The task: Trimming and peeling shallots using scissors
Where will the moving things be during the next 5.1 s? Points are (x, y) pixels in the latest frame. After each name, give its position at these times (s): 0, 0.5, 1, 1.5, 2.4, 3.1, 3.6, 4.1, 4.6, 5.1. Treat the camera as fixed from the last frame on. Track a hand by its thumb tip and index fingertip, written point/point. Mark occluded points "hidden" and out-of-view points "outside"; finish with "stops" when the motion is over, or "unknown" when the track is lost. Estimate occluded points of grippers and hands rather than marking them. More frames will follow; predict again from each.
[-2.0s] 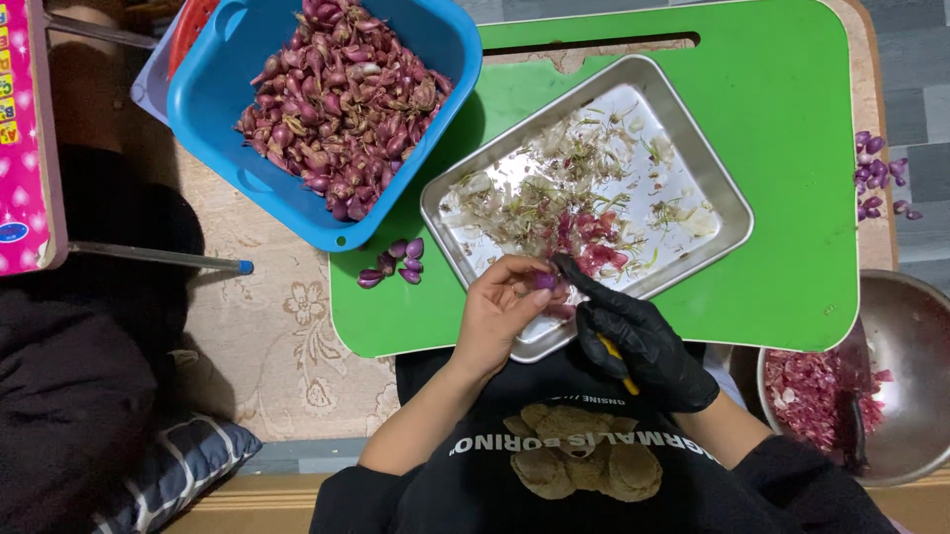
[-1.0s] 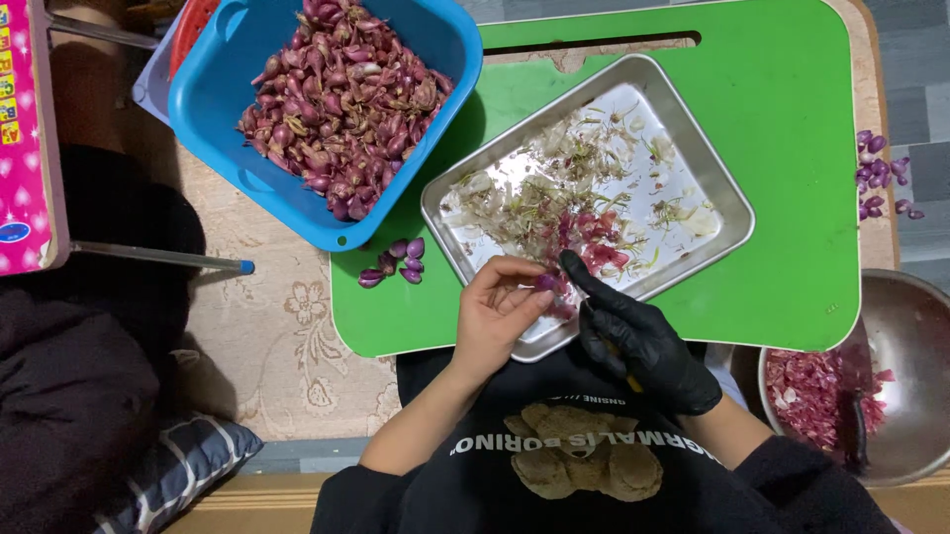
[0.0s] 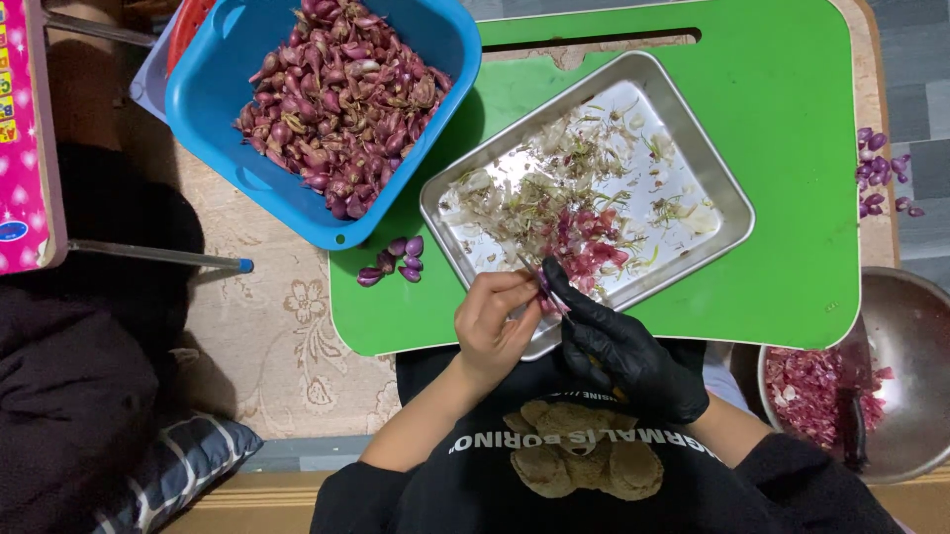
yellow-handled knife: (567, 322) (584, 339) (571, 314) (583, 332) (592, 326) (593, 343) (593, 333) (596, 330) (591, 338) (591, 339)
left hand: (539, 292)/(535, 291) (543, 286)/(537, 287) (545, 294)/(535, 280) (552, 297)/(529, 262) (555, 292)/(546, 257) (548, 291)/(537, 259) (547, 290)/(537, 262) stops
right hand: (577, 327)/(549, 290) (578, 325)/(555, 281) (576, 319)/(552, 282) (573, 320)/(553, 281) (594, 308)/(567, 272) (575, 330)/(561, 272) (588, 320)/(559, 282) (586, 315)/(556, 276) (589, 319)/(562, 280) (585, 324)/(559, 275)

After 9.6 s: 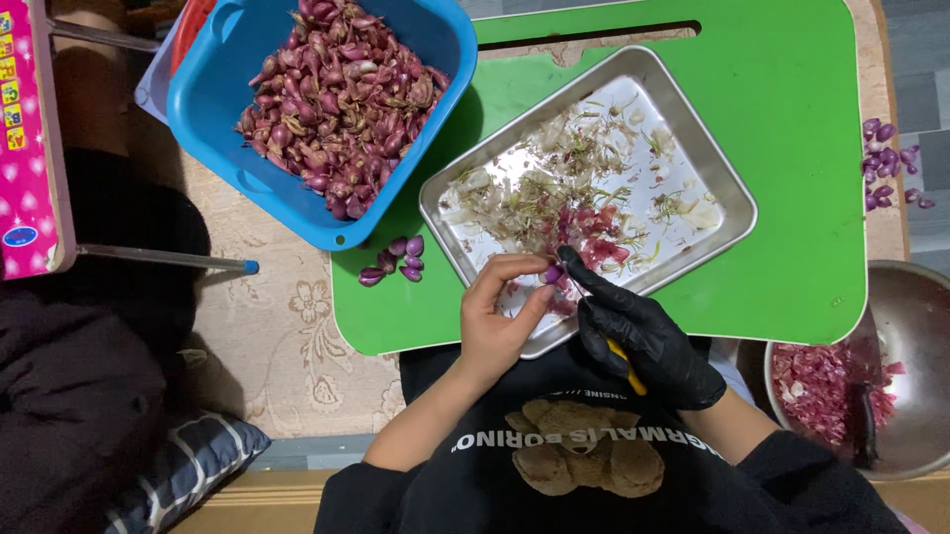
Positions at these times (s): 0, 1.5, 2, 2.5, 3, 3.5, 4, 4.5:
yellow-handled knife: (597, 322) (582, 311) (602, 311) (585, 304) (576, 308) (575, 319) (576, 306) (577, 310)
left hand: (550, 287)/(541, 267) (554, 295)/(538, 276) (546, 284)/(532, 265) (545, 288)/(530, 272) (542, 289)/(526, 275) (543, 290)/(535, 270) (547, 289)/(539, 273) (540, 288)/(521, 251)
right hand: (590, 309)/(564, 268) (587, 318)/(562, 277) (593, 310)/(573, 256) (590, 310)/(564, 267) (574, 310)/(555, 272) (577, 326)/(559, 276) (587, 317)/(562, 277) (581, 324)/(565, 274)

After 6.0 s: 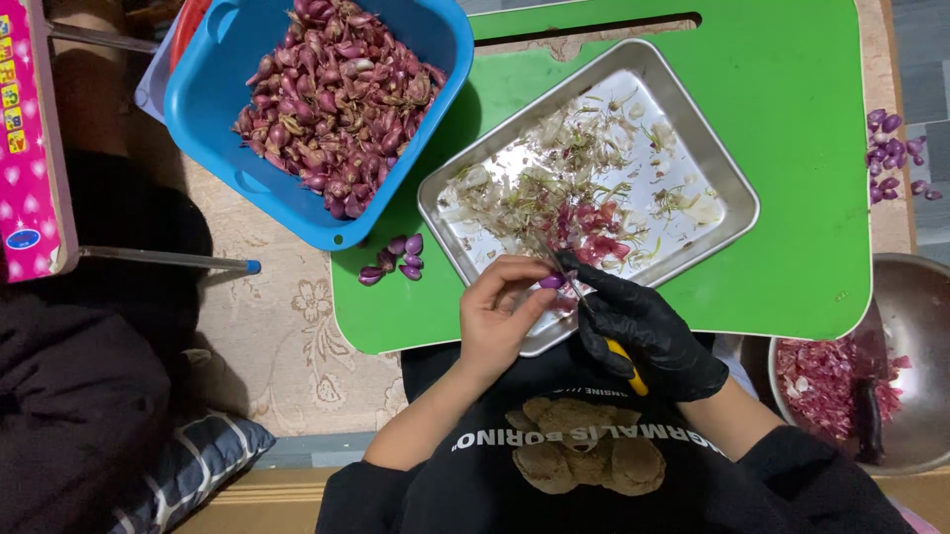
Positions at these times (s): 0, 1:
small purple shallot: (551, 280) (537, 263)
left hand: (553, 291)/(544, 273) (519, 261)/(531, 255)

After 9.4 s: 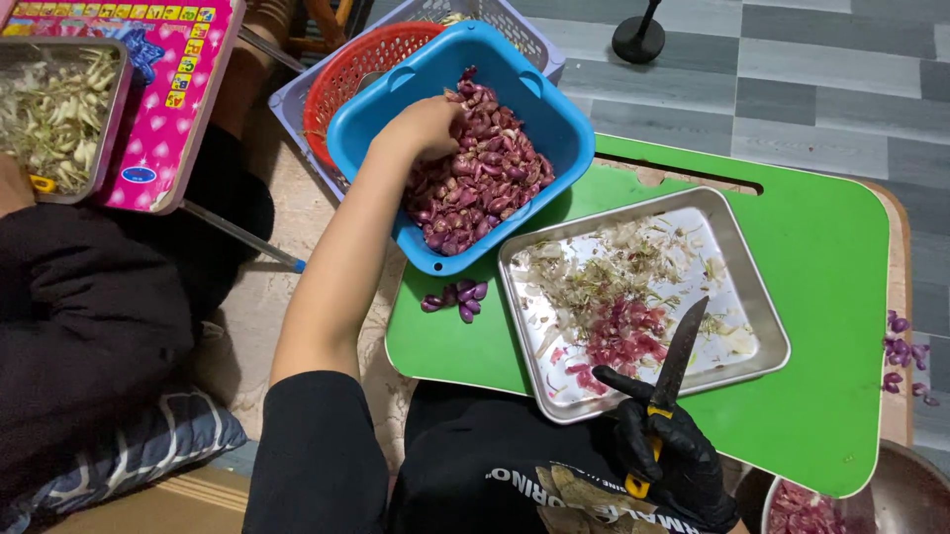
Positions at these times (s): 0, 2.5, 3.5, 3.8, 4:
yellow-handled knife: (663, 398) (652, 397) (617, 379) stops
reddish unpeeled shallot: hidden (456, 142) (611, 342) (610, 346) (611, 352)
left hand: (447, 141)/(451, 124) (464, 147)/(473, 139) (607, 359)/(611, 330) (609, 360)/(607, 337) (608, 360)/(600, 343)
right hand: (648, 416)/(596, 365) (641, 408)/(585, 364) (604, 398)/(610, 348) stops

